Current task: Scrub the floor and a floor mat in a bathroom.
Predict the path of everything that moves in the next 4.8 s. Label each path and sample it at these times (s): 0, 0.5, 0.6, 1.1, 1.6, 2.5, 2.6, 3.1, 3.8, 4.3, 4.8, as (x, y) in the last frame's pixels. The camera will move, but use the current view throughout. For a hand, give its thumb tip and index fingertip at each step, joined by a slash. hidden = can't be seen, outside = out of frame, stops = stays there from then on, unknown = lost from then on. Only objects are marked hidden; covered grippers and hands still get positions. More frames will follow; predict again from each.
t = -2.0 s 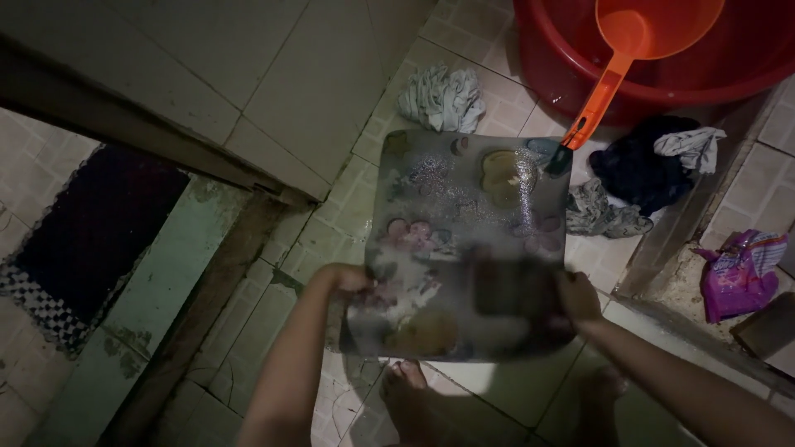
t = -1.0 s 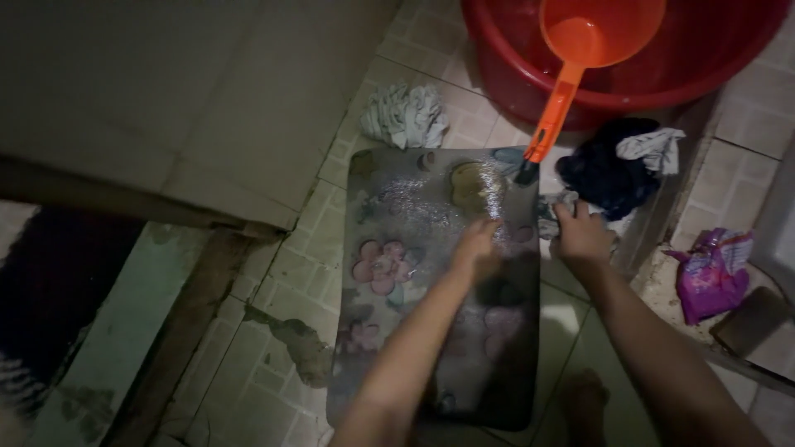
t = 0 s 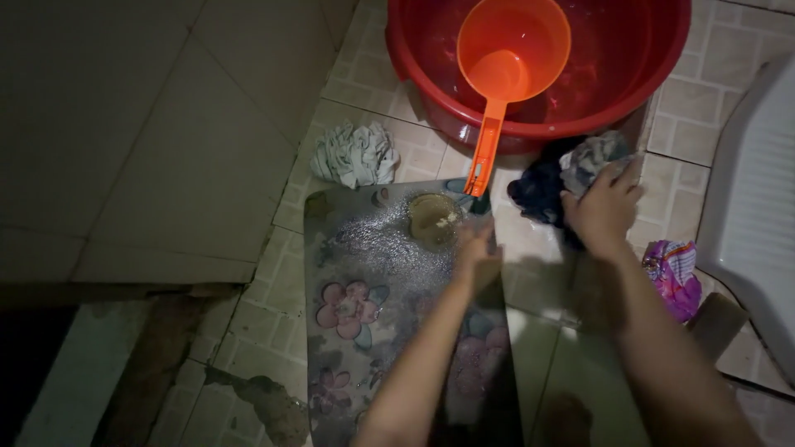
gray floral floor mat: (407, 325) (410, 318) (410, 316) (423, 300) (411, 292) stops
orange water dipper: (511, 65) (511, 65) (511, 65) (511, 65) (511, 65) (505, 60) (504, 63) (487, 70) (479, 55) (508, 60) (528, 71)
gray patterned cloth: (596, 161) (552, 173) stops
left hand: (502, 249)/(490, 218) (363, 263)/(331, 248) (346, 267)/(317, 263) (332, 257)/(328, 247) (378, 261)/(353, 233) (432, 290)/(395, 258) (426, 269)/(394, 249) (450, 192)/(427, 179) (464, 187)/(456, 182) (458, 184)/(468, 184) (459, 185)/(471, 180)
right hand: (565, 198)/(617, 160) (472, 232)/(482, 209) (472, 232)/(492, 208) (498, 217)/(509, 217) (460, 256)/(471, 226) (492, 129)/(473, 132) (479, 128)/(470, 138) (488, 131)/(513, 113) (471, 126)/(489, 121) (460, 156)/(482, 148) (458, 169)/(459, 173)

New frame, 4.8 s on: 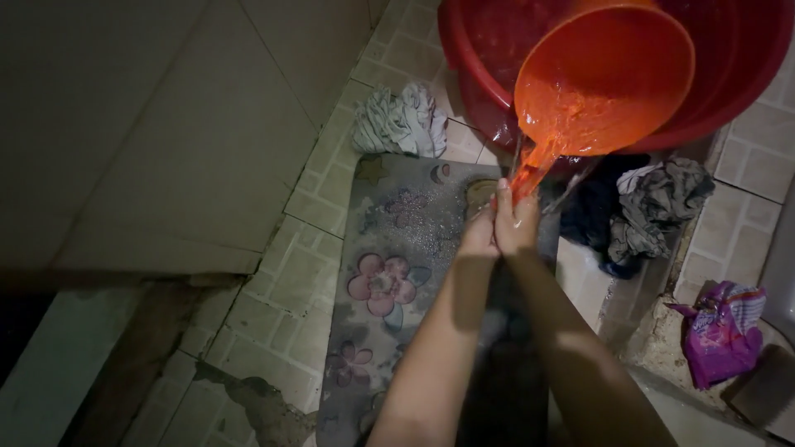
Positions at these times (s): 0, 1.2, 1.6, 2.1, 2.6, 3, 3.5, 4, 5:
orange water dipper: (600, 84) (586, 41) (578, 56) (547, 68) (577, 67) (591, 81) (592, 89) (585, 104) (588, 93)
left hand: (493, 196)/(506, 192) (521, 202)/(521, 203) (520, 196)/(531, 191) (494, 205)/(508, 199) (493, 209)/(507, 205) (487, 202)/(504, 199) (480, 201)/(499, 200) (486, 206)/(503, 200) (505, 223)/(523, 223)
right hand: (505, 183)/(503, 186) (578, 140)/(599, 131) (570, 128)/(595, 101) (563, 131)/(576, 135) (536, 173)/(550, 160) (506, 185)/(515, 182) (488, 193)/(488, 190) (487, 208)/(489, 200) (530, 211)/(522, 211)

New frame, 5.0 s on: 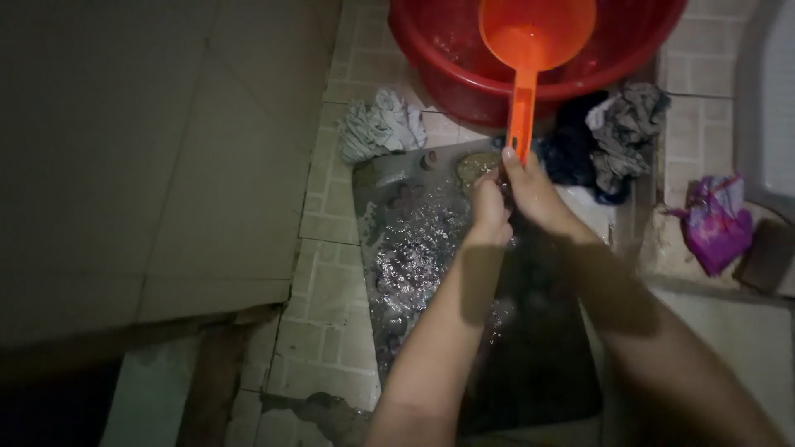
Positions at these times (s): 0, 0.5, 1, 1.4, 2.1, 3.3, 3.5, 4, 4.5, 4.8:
purple detergent pouch: (715, 223) (715, 223) (715, 223) (715, 223) (735, 234) (546, 225) (498, 234) (447, 246) (439, 263) (442, 258)
left hand: (496, 169)/(512, 164) (513, 174)/(524, 178) (523, 176)/(531, 178) (523, 177)/(530, 171) (645, 198)/(651, 189) (538, 224)/(533, 217) (490, 227)/(484, 223) (432, 238)/(422, 235) (426, 251)/(431, 253) (440, 243)/(436, 243)
right hand: (512, 147)/(507, 151) (515, 173)/(507, 191) (554, 166)/(535, 163) (559, 177)/(538, 171) (702, 179)/(686, 163) (549, 216)/(544, 212) (497, 222)/(497, 219) (444, 249)/(442, 223) (436, 259)/(445, 253) (449, 255)/(456, 251)

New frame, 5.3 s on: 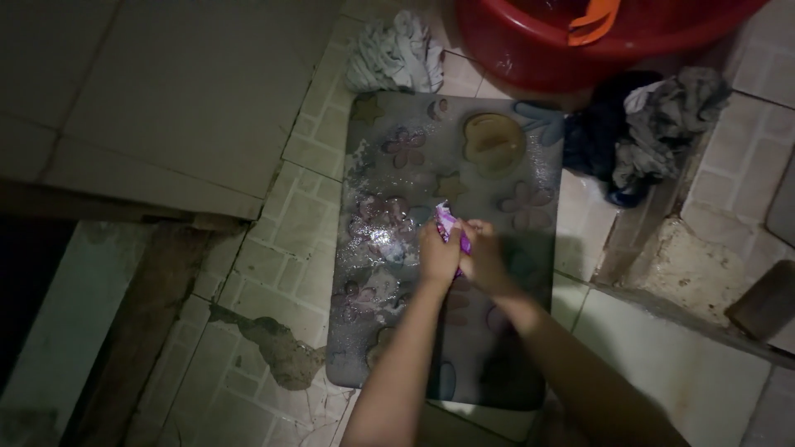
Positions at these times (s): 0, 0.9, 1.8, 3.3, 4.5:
purple detergent pouch: (453, 236) (487, 259) (487, 259) (456, 225) (453, 235)
wooden scrub brush: (764, 302) (775, 300) (728, 278) (495, 224) (493, 224)
left hand: (458, 224)/(439, 216) (747, 280)/(713, 232) (743, 281)/(727, 244) (448, 238)/(446, 228) (468, 239)/(437, 215)
right hand: (455, 249)/(458, 219) (735, 270)/(782, 258) (739, 279)/(770, 284) (483, 241)/(516, 210) (483, 241)/(514, 207)

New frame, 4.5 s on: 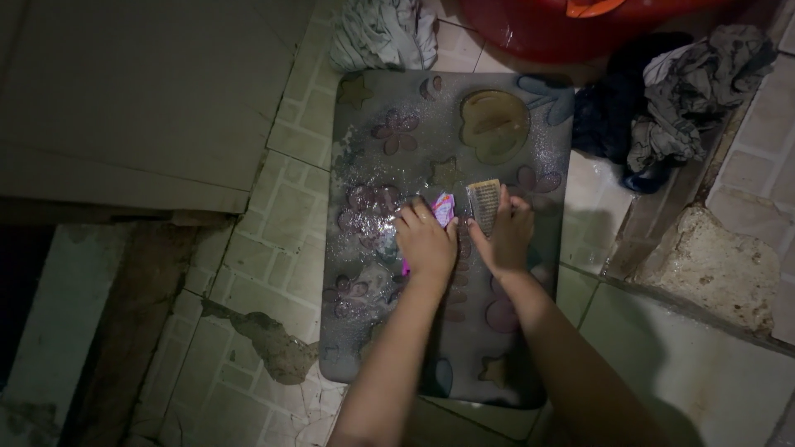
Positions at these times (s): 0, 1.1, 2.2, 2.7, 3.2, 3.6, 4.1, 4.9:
purple detergent pouch: (435, 221) (433, 235) (426, 238) (428, 246) (409, 252) (411, 254) (344, 264) (279, 306)
wooden scrub brush: (484, 205) (488, 204) (489, 203) (489, 202) (491, 208) (459, 236) (384, 255) (372, 265)
left hand: (455, 223)/(420, 200) (441, 225)/(438, 224) (440, 224)/(438, 219) (446, 221)/(437, 218) (430, 226)/(424, 220) (421, 238)/(416, 232) (345, 248)/(340, 244) (340, 267)/(325, 247)
right hand: (472, 224)/(504, 187) (475, 223)/(508, 187) (476, 222)/(509, 188) (476, 222)/(510, 186) (478, 228)/(506, 197) (441, 248)/(465, 223) (368, 273)/(376, 240) (359, 261)/(364, 244)

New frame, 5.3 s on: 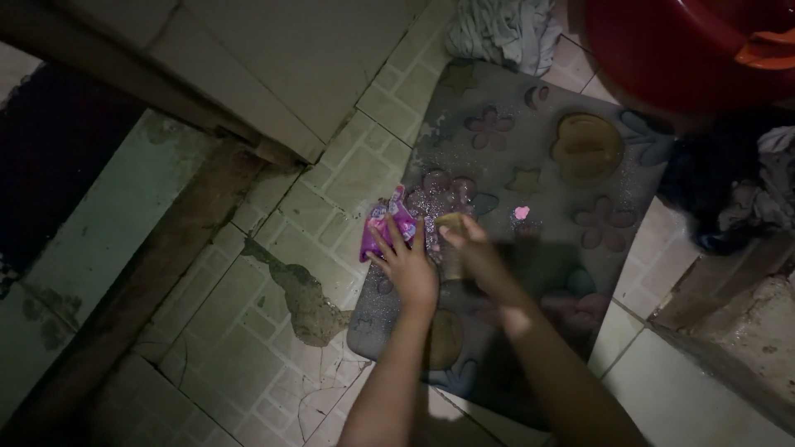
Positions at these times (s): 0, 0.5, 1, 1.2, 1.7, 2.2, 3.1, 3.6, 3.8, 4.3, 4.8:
purple detergent pouch: (389, 228) (361, 207) stops
wooden scrub brush: (451, 238) (441, 233) (531, 213) (507, 229) (527, 195) (559, 163) (523, 185) (522, 173) (502, 222) (505, 151) (493, 196)
left hand: (430, 245)/(419, 218) (430, 234)/(421, 205) (512, 272)/(471, 213) (509, 274)/(457, 221) (513, 286)/(453, 227) (512, 286)/(451, 228) (513, 277)/(464, 232) (515, 275)/(456, 234) stops
right hand: (446, 230)/(442, 219) (442, 222)/(434, 211) (524, 215)/(532, 197) (500, 246)/(504, 231) (520, 210)/(521, 191) (545, 171)/(551, 151) (509, 194)/(500, 172) (496, 180)/(509, 166) (482, 233)/(492, 222) (478, 172)/(493, 159) (468, 207)/(484, 195)

